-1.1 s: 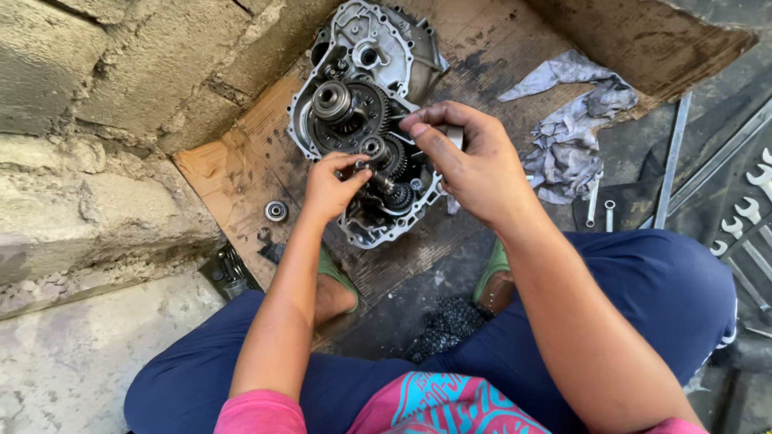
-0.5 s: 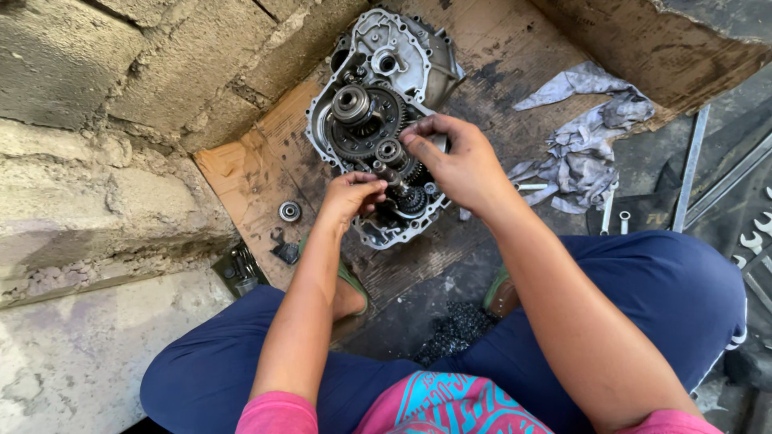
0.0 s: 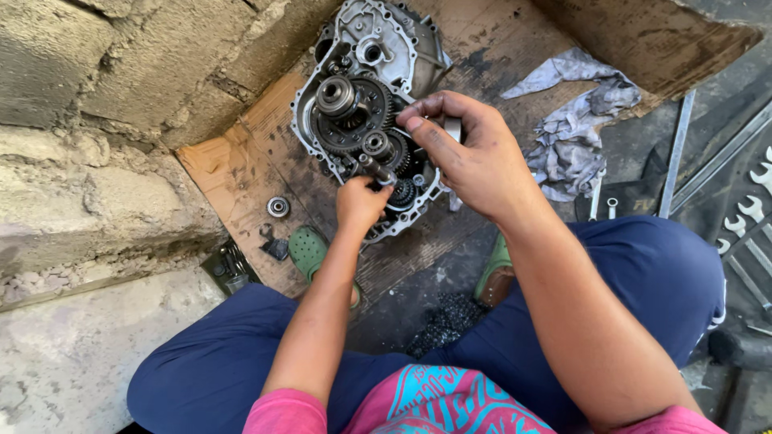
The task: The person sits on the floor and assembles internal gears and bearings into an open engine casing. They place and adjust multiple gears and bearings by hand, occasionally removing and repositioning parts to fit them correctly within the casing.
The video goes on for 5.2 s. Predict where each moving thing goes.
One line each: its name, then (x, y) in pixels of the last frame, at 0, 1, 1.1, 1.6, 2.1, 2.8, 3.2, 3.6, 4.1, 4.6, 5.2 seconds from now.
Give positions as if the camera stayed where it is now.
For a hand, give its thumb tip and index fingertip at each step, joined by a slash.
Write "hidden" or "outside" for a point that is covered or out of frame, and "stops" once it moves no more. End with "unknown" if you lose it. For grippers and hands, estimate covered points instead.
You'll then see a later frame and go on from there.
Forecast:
round steel bearing: (452, 129) (448, 130) (447, 129) (447, 129) (424, 121) (391, 134) (373, 141) (368, 158) (382, 168) (378, 171) (389, 178)
left hand: (389, 186)/(380, 181) (390, 185)/(380, 180) (391, 186)/(380, 182) (392, 186)/(381, 182) (391, 185)/(376, 174) (400, 195)/(386, 176) (398, 197)/(385, 172) (376, 190)/(371, 175) (380, 180)/(369, 166) (395, 177)/(379, 164) (399, 186)/(376, 167)
right hand: (412, 121)/(404, 120) (409, 123)/(403, 121) (409, 122)/(404, 119) (410, 122)/(403, 118) (400, 139)/(416, 103) (377, 158)/(379, 126) (362, 163)/(358, 127) (362, 179)/(355, 145) (403, 157)/(396, 151) (381, 167)/(382, 155) (395, 174)/(396, 164)

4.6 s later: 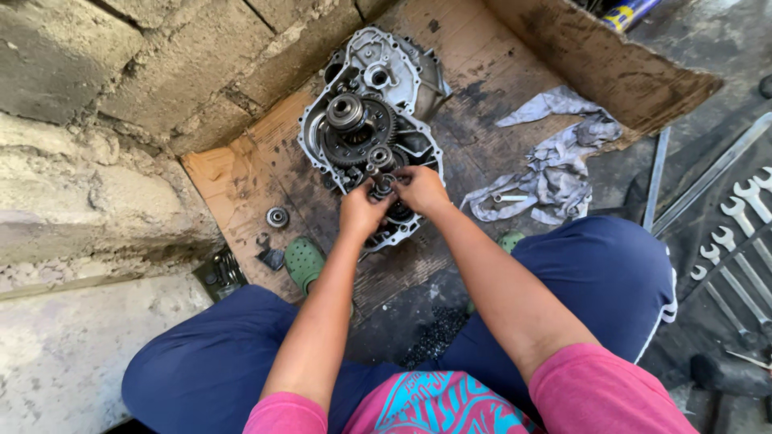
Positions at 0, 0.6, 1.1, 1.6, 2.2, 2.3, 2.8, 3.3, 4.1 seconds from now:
round steel bearing: (382, 186) (391, 194) (394, 197) (390, 191) stops
left hand: (398, 191)/(383, 180) (401, 201)/(379, 183) (406, 203)/(386, 196) (397, 200)/(389, 191) (390, 210)/(360, 177) (391, 210)/(360, 175) (389, 216)/(373, 181) (388, 207)/(369, 180) (393, 204)/(371, 198)
right hand: (386, 180)/(388, 170) (398, 189)/(399, 180) (395, 183)/(397, 177) (420, 152)/(422, 146) (428, 120)/(420, 118) (425, 122)/(419, 121) (401, 124)/(394, 124) (414, 122)/(405, 122) (421, 123)/(426, 133)

